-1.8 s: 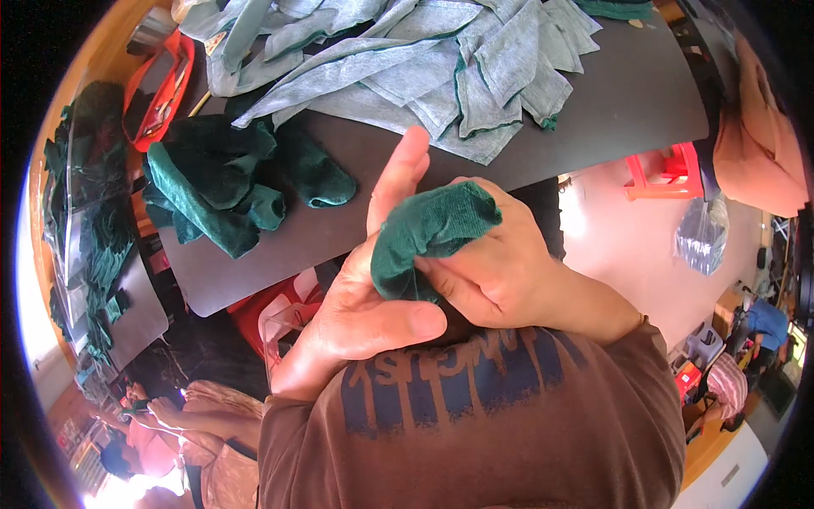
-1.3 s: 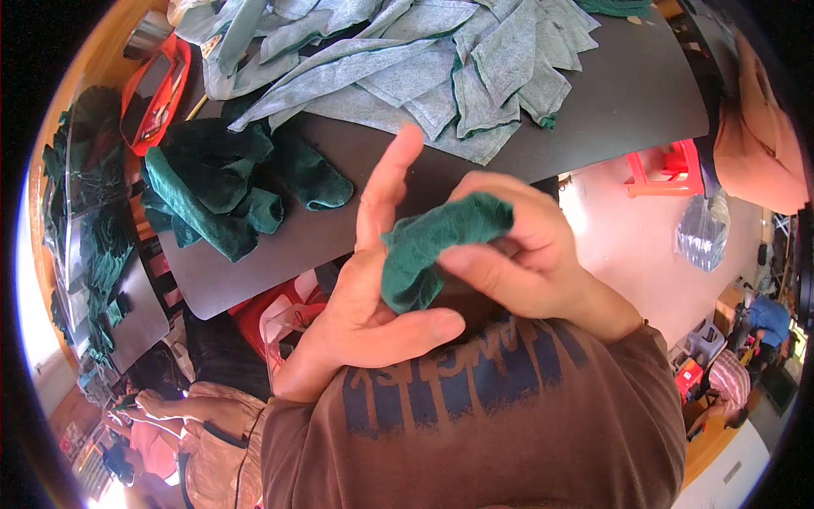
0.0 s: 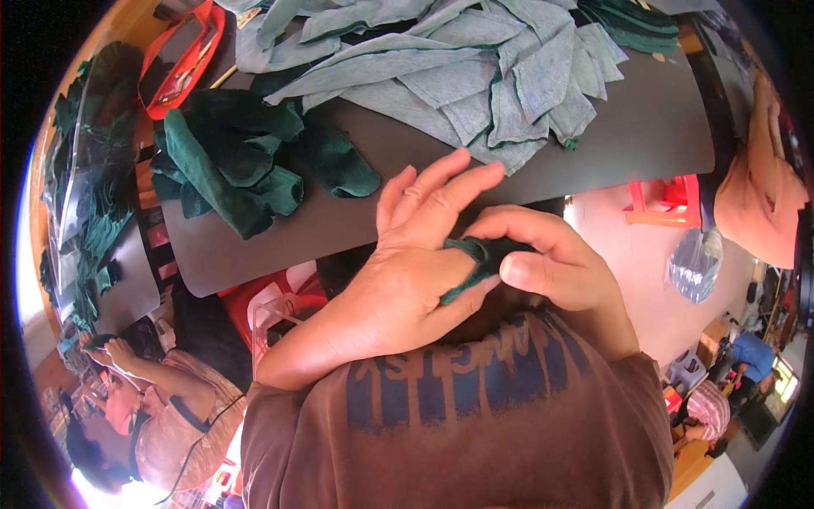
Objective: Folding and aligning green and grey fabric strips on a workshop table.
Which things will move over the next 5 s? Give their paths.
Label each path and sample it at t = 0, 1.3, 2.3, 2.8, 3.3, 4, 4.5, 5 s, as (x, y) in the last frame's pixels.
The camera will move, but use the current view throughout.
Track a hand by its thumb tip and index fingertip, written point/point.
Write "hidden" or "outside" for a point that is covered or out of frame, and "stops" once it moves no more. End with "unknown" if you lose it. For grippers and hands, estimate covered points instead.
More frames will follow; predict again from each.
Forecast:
dark green velvet strip: (481, 258) (441, 339) (467, 258) (154, 188) (204, 138) stops
grey strip with green velvet inside: (362, 17) (362, 17) (362, 17) (362, 17) (362, 17) (396, 7) outside outside
grey strip with green edge: (375, 64) (375, 64) (375, 64) (375, 64) (375, 64) (375, 64) (367, 26) (357, 36)
left hand: (479, 286)/(465, 277) (419, 438)/(479, 395) (438, 332)/(433, 323) (158, 219)/(116, 189) (264, 182)/(250, 148) (345, 86)/(360, 34) (281, 39)/(310, 30) (303, 28)/(338, 24)
right hand: (499, 254)/(469, 248) (403, 389)/(388, 363) (461, 280)/(468, 275) (721, 433)/(770, 374) unknown

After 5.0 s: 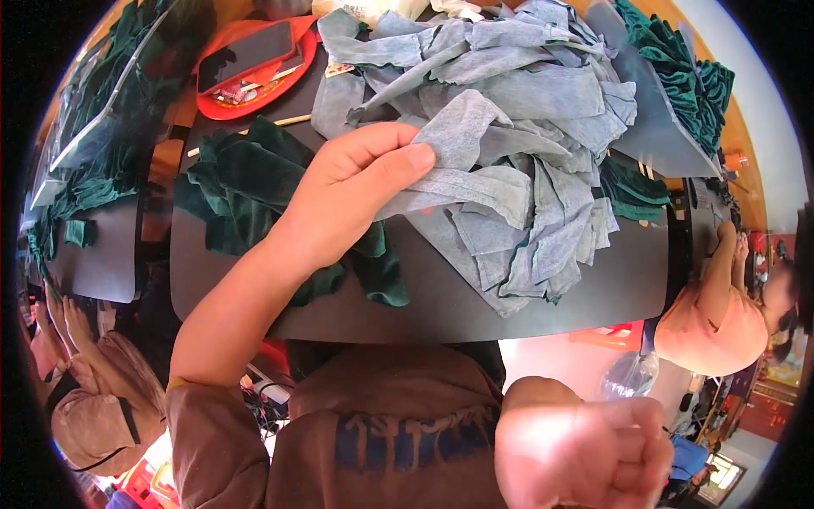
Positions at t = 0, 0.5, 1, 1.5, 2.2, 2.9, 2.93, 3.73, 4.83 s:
grey strip with green velvet inside: (455, 130) (457, 141) (457, 146) (443, 184) (424, 148) (449, 162) (450, 163) (458, 166) (436, 151)
grey strip with green edge: (464, 188) (427, 204) (453, 194) (480, 176) (516, 152) stops
left hand: (426, 152)/(446, 158) (425, 159)/(443, 158) (412, 139)/(431, 139) (406, 122)/(435, 133) (383, 117)/(400, 102) (427, 159)/(435, 174) (424, 154)/(434, 173) (412, 142)/(422, 137) (427, 169)/(432, 156)
right hand: outside/(661, 508) (500, 128)/(459, 128) (523, 170)/(523, 167) (460, 198)/(461, 117) (465, 160)/(440, 164) (483, 148)/(457, 158) (484, 148)/(460, 159) (485, 147)/(471, 158) (468, 169)/(458, 170)

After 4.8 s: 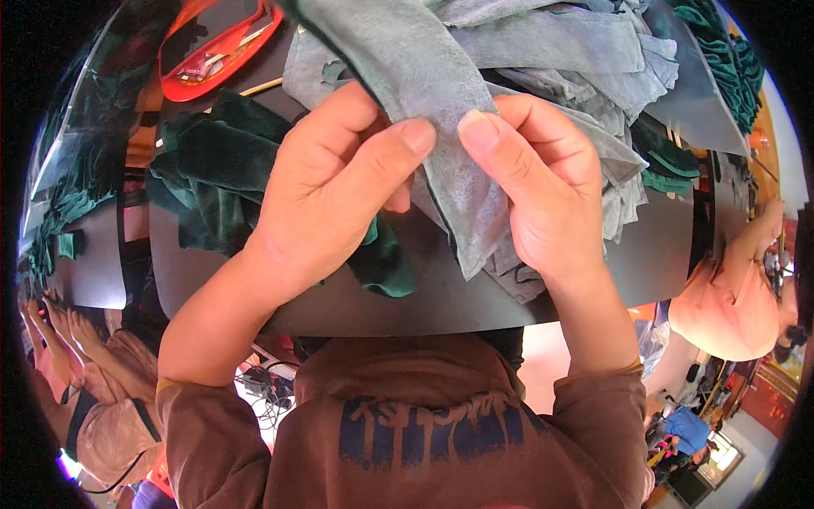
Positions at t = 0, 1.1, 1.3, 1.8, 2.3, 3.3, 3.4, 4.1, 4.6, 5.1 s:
grey strip with green velvet inside: (439, 108) (462, 153) (463, 128) (429, 144) (439, 128) (465, 140) (470, 128) (446, 160) (439, 167) (455, 159)
left hand: (427, 135)/(434, 116) (405, 89)/(406, 109) (402, 109)/(394, 119) (413, 108)/(428, 120) (393, 98)/(413, 110) (394, 121)/(403, 109) (432, 157)/(432, 136) (430, 166)/(425, 165) (415, 171)/(411, 164) (411, 172)/(446, 158)
right hand: (484, 135)/(470, 135) (476, 133)/(483, 133) (473, 137)/(510, 139) (460, 174)/(455, 134) (494, 123)/(453, 122) (446, 179)/(507, 171) (444, 189)/(500, 173) (461, 180)/(464, 176) (459, 185)/(464, 184) (466, 177)/(476, 173)

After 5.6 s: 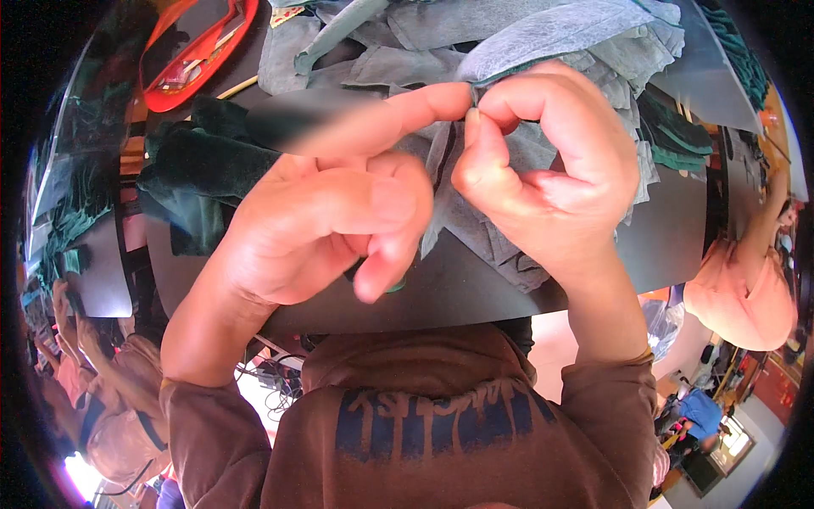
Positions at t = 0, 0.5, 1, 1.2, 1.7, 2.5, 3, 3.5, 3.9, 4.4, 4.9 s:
grey strip with green velvet inside: (471, 92) (469, 89) (452, 71) (449, 51) (492, 69) (450, 126) (490, 103) (452, 108) (437, 126) (444, 133) (417, 147)
left hand: (393, 193)/(453, 105) (428, 214)/(450, 96) (378, 225)/(425, 53) (358, 225)/(425, 52) (417, 187)/(436, 74) (397, 333)/(482, 149) (452, 314)/(501, 153) (446, 233)/(486, 114) (358, 158)/(427, 90) (414, 185)/(469, 146) (387, 156)/(453, 133)
right hand: (486, 121)/(496, 122) (485, 117)/(491, 114) (528, 46)/(476, 49) (482, 76)/(431, 85) (427, 153)/(464, 175) (381, 259)/(395, 251) (554, 106)/(454, 81) (410, 169)/(372, 127) (399, 219)/(361, 114) (510, 125)/(399, 99) (394, 187)/(369, 102)

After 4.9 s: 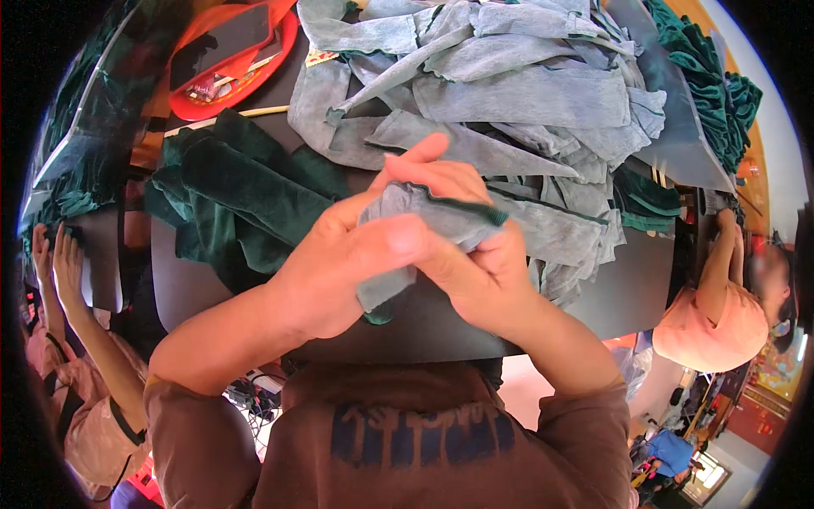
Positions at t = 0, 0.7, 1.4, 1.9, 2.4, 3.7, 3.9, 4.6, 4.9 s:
grey strip with green velvet inside: (432, 219) (413, 239) (427, 235) (411, 227) (418, 249) (413, 206) (416, 201) (414, 198) (418, 211)
left hand: (413, 227)/(460, 210) (433, 297)/(444, 264) (441, 291)/(453, 257) (424, 263)/(440, 239) (424, 287)/(433, 255) (413, 234)/(433, 216) (417, 220)/(433, 202) (402, 206)/(413, 170) (402, 219)/(419, 189)
right hand: (410, 247)/(398, 173) (456, 246)/(448, 193) (459, 243)/(455, 199) (446, 240)/(434, 197) (443, 261)/(453, 241) (447, 218)/(462, 218) (453, 212)/(466, 211) (434, 232)/(451, 213) (437, 244)/(449, 224)

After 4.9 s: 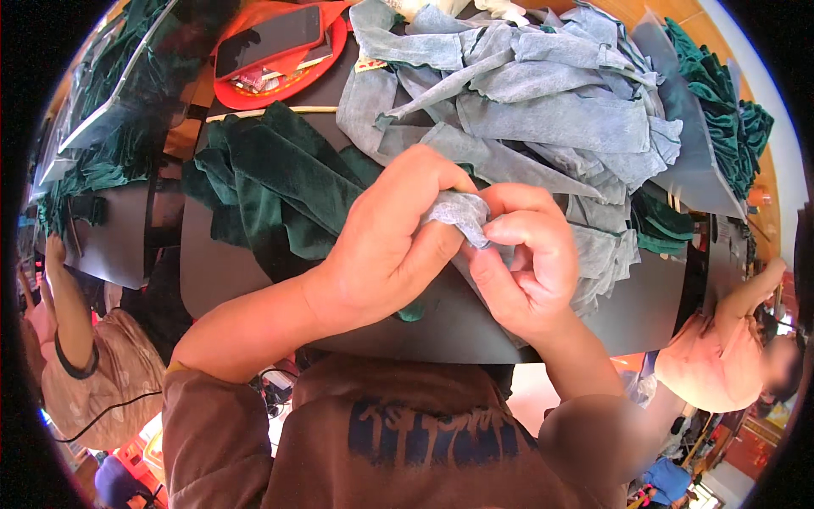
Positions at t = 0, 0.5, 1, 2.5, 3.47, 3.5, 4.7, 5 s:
grey strip with green velvet inside: (460, 214) (497, 229) (511, 239) (458, 246) (426, 264) (426, 263) (447, 277) (431, 277)
left hand: (444, 220)/(463, 194) (459, 247)/(488, 203) (471, 265)/(488, 230) (438, 214)/(446, 202) (457, 213)/(434, 209) (455, 211)/(433, 208) (457, 230)/(472, 194) (457, 196)/(461, 185)
right hand: (473, 246)/(490, 227) (501, 242)/(534, 214) (502, 245)/(541, 226) (483, 253)/(478, 228) (476, 244)/(480, 219) (474, 247)/(481, 221) (499, 238)/(499, 216) (497, 247)/(492, 242)

